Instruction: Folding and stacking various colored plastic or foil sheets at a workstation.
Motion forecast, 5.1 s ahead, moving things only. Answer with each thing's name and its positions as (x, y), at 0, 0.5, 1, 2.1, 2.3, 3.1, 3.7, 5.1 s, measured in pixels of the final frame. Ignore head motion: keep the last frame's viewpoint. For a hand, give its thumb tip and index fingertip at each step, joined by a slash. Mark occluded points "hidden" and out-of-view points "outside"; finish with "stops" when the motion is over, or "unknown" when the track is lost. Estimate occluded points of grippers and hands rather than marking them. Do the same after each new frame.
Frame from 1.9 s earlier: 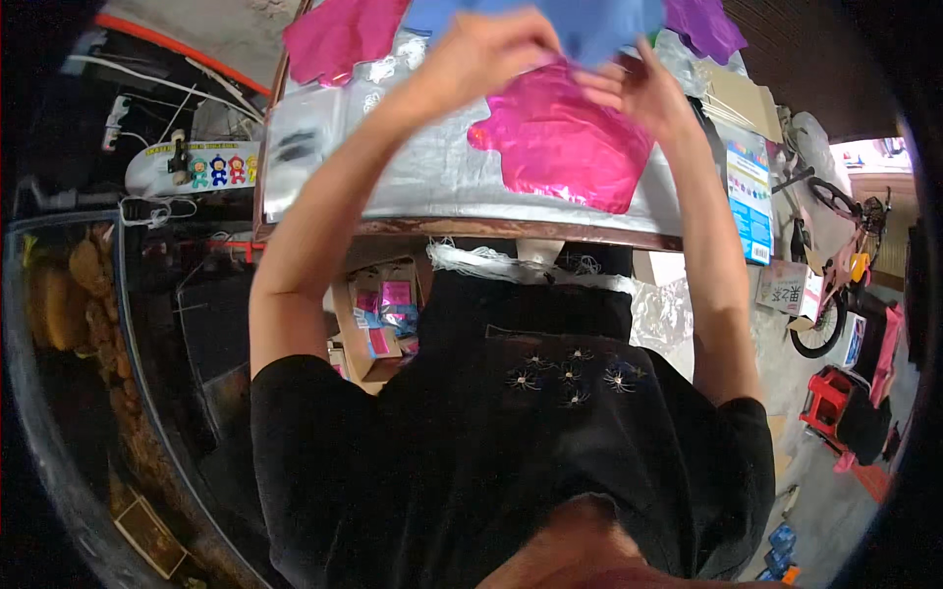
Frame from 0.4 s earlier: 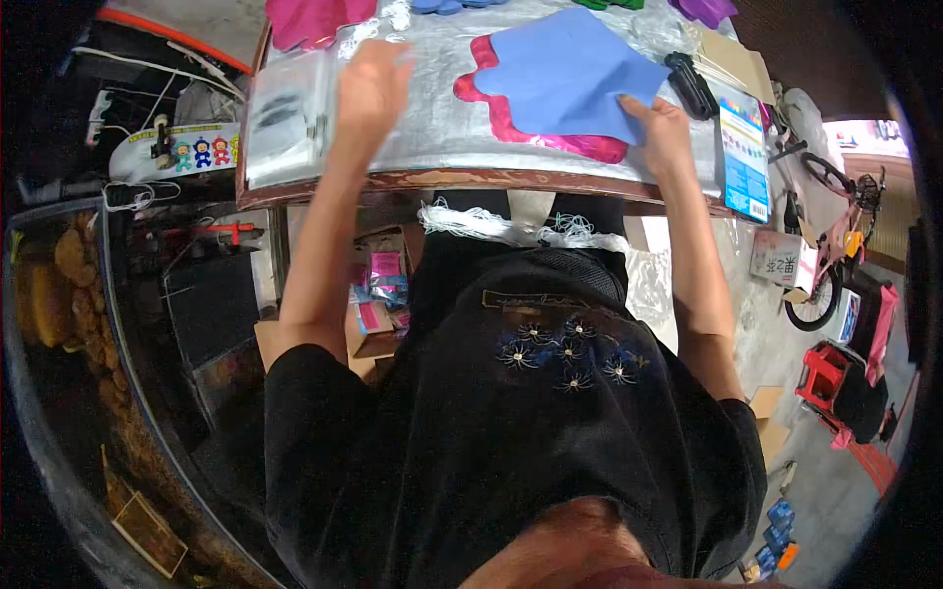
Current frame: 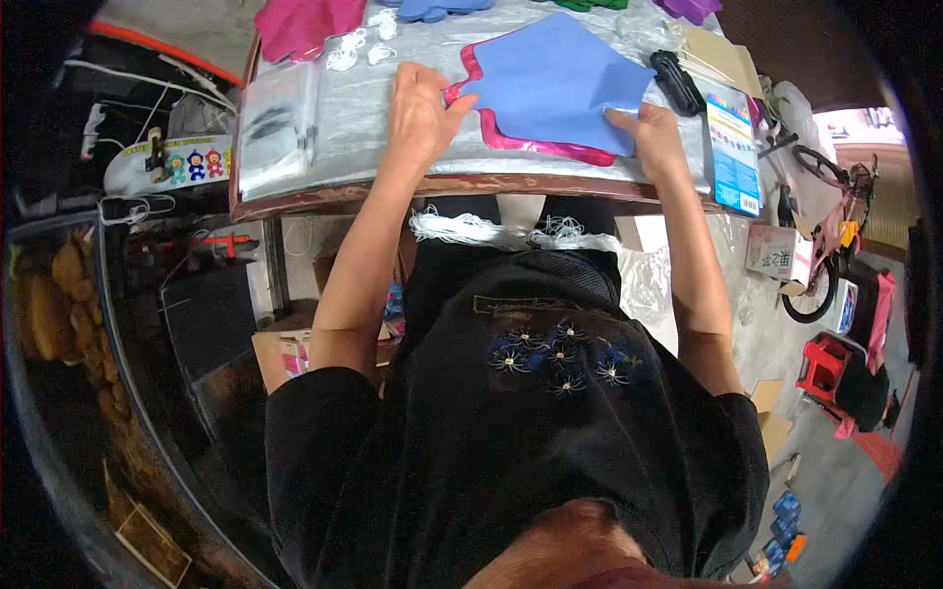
light blue star-shaped foil balloon: (554, 84) (538, 83) (539, 84) (526, 89) stops
left hand: (472, 95)/(443, 85) (445, 86)/(425, 73) (452, 87)/(435, 74) outside outside outside outside outside
right hand: (605, 112)/(604, 108) (581, 109)/(585, 115) (581, 121)/(602, 75) (618, 119)/(633, 76) (616, 117)/(629, 76) (625, 114)/(636, 78) (641, 50)/(639, 15) outside

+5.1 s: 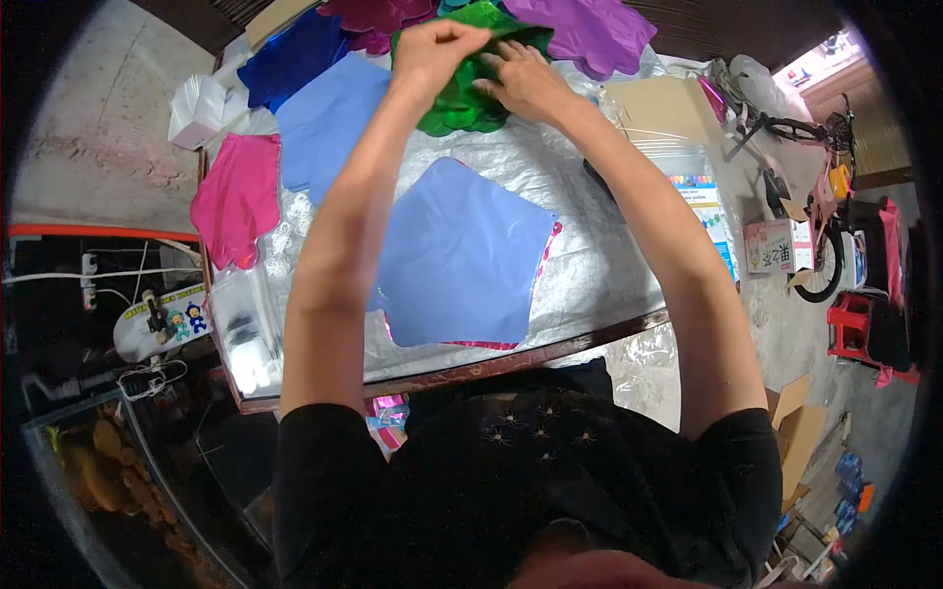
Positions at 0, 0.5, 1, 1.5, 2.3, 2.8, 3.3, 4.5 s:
green star-shaped foil balloon: (479, 32) (318, 47) (501, 212) (487, 224) (477, 230) (460, 262) stops
light purple star-shaped foil balloon: (592, 29) (592, 29) (592, 29) (592, 29) (592, 29) (592, 29) (593, 16) (585, 83)
left hand: (483, 38)/(480, 37) outside (420, 340)/(445, 338) (366, 332)/(351, 301) (442, 230)/(448, 215) (622, 57)/(615, 53) (610, 43)/(601, 37) (442, 145)/(467, 142)
right hand: (489, 85)/(488, 62) (473, 106)/(481, 77) (572, 219)/(536, 228) (535, 259)/(537, 258) (534, 311)/(537, 262) (680, 244)/(675, 202) (686, 119)/(673, 87) (620, 82)/(581, 97)

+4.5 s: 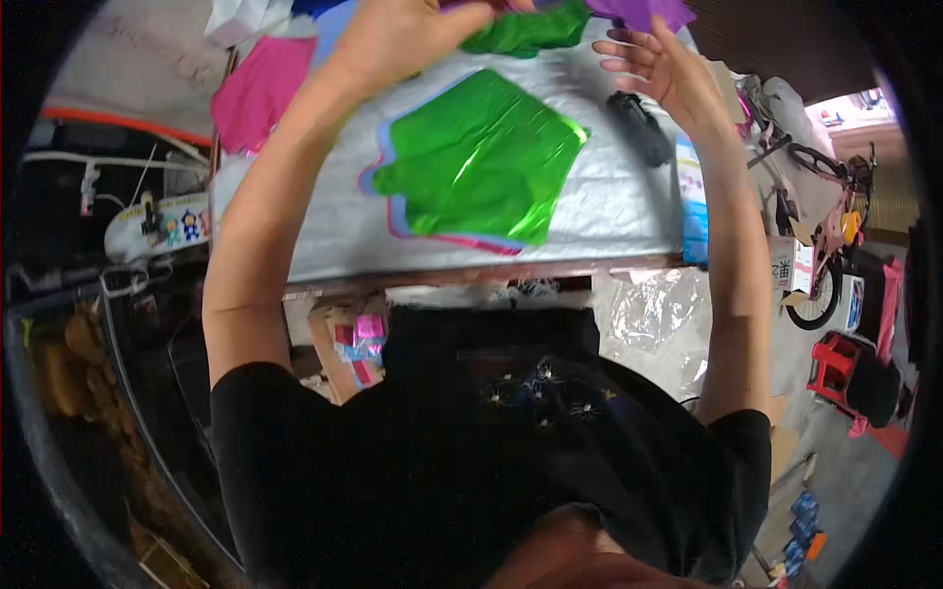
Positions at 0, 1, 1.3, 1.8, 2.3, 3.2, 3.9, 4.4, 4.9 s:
light purple star-shaped foil balloon: (619, 7) (511, 155) (528, 152) (506, 145) (516, 186) stops
left hand: outside outside (323, 579)/(311, 586) (346, 211)/(343, 192) (333, 11)/(324, 9) outside outside outside outside
right hand: (649, 23)/(613, 36) (549, 175)/(547, 180) (571, 179)/(578, 185) (511, 217)/(501, 166) (454, 127)/(431, 75) (412, 62)/(398, 35) outside outside outside

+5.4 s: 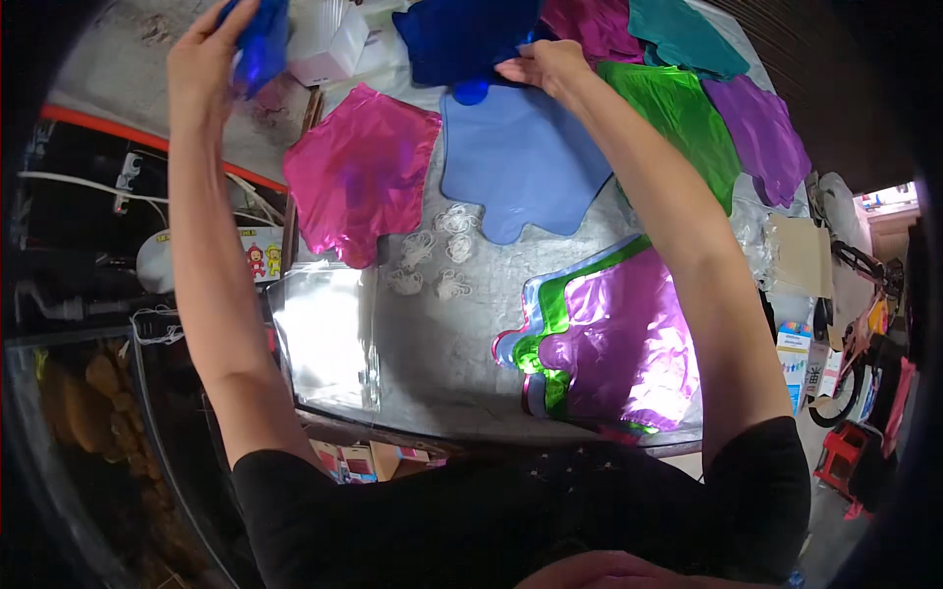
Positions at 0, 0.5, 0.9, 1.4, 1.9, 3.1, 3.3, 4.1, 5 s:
light blue star-shaped foil balloon: (533, 390) (533, 390) (533, 390) (533, 390) (541, 396) (533, 363) (533, 363) hidden hidden
green star-shaped foil balloon: (556, 390) (556, 390) (556, 390) (556, 390) (553, 366) (490, 314) stops
dark blue star-shaped foil balloon: (258, 41) (622, 211) (641, 326) (649, 315) (653, 316) (638, 293) (631, 303) (628, 315) (628, 315)
magenta star-shaped foil balloon: (589, 27) (589, 27) (589, 27) (589, 27) (589, 27) (589, 27) (589, 27) (588, 6) (581, 21)
pink star-shaped foil balloon: (593, 424) (593, 424) (593, 424) (593, 424) (581, 419) (587, 406) stops
left hand: (245, 5)/(242, 3) (600, 330)/(619, 345) (604, 428)/(621, 432) (512, 362)/(498, 358) (521, 364)/(500, 347) (535, 281)/(517, 246) (597, 121)/(596, 107) (613, 34)/(601, 27) (594, 27)/(586, 22)
right hand: (520, 44)/(512, 54) (717, 201)/(710, 155) (686, 420)/(684, 416) (673, 422)/(671, 412) (672, 423)/(671, 412) (654, 411)/(668, 389) (679, 385)/(688, 361) (715, 184)/(705, 157) (629, 41)/(629, 19)

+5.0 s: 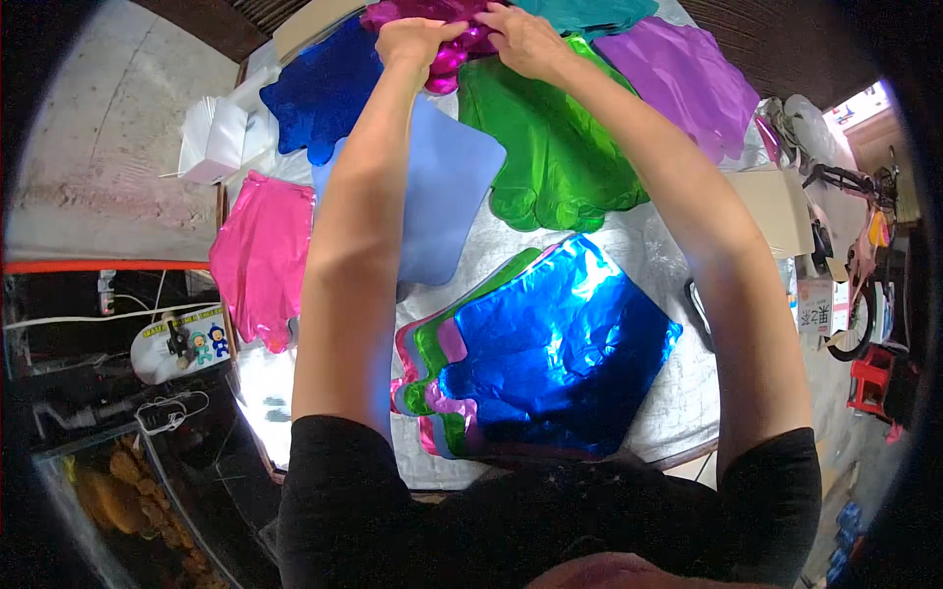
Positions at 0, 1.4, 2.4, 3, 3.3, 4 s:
magenta star-shaped foil balloon: (442, 27) (534, 258) (574, 347) (551, 344) (555, 356) (555, 356)
left hand: (448, 31)/(440, 28) (458, 458)/(513, 447) (504, 462)/(471, 420) (607, 122)/(603, 104) (609, 27)/(609, 24) (607, 24)/(579, 8)
right hand: (481, 34)/(476, 6) (695, 148)/(577, 210) (636, 410)/(634, 408) (625, 445)/(633, 392) (704, 350)/(711, 286) (654, 58)/(638, 34)

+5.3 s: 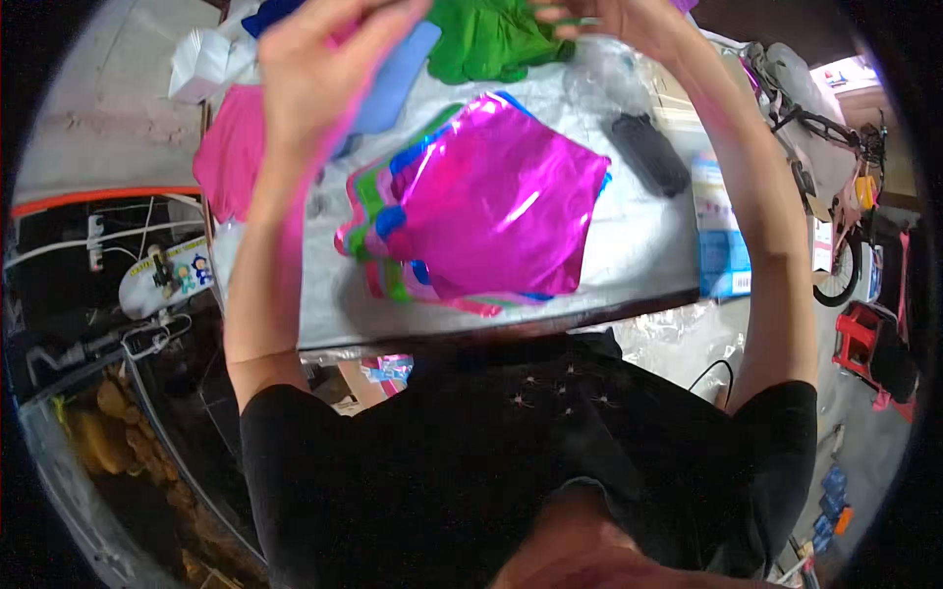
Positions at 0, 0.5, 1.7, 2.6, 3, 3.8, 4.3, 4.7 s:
green star-shaped foil balloon: (368, 239) (368, 239) (368, 239) (392, 271) hidden hidden hidden hidden
dark blue star-shaped foil balloon: (389, 221) (389, 221) (389, 221) (427, 251) (489, 138) hidden hidden hidden
magenta star-shaped foil balloon: (498, 203) (498, 203) (498, 203) (460, 251) (534, 263) (538, 232) (456, 245) (460, 245)
teal star-shaped foil balloon: hidden (520, 239) (482, 225) (450, 256) (420, 271) (408, 267) (411, 255) (413, 242)
pink star-shaped foil balloon: (474, 306) (474, 306) (474, 306) (370, 285) (375, 290) hidden hidden hidden
left hand: (396, 10)/outside (488, 311)/(516, 302) (354, 272)/(317, 238) (354, 279)/(331, 234) (367, 283)/(337, 229) (357, 289)/(326, 231) (344, 276)/(324, 230) (345, 264)/(326, 220)
right hand: outside (591, 182)/(566, 189) (559, 239)/(560, 224) (583, 231)/(555, 169) (527, 250)/(506, 188) (539, 236)/(521, 177) (545, 211)/(530, 156) (532, 181)/(519, 139)

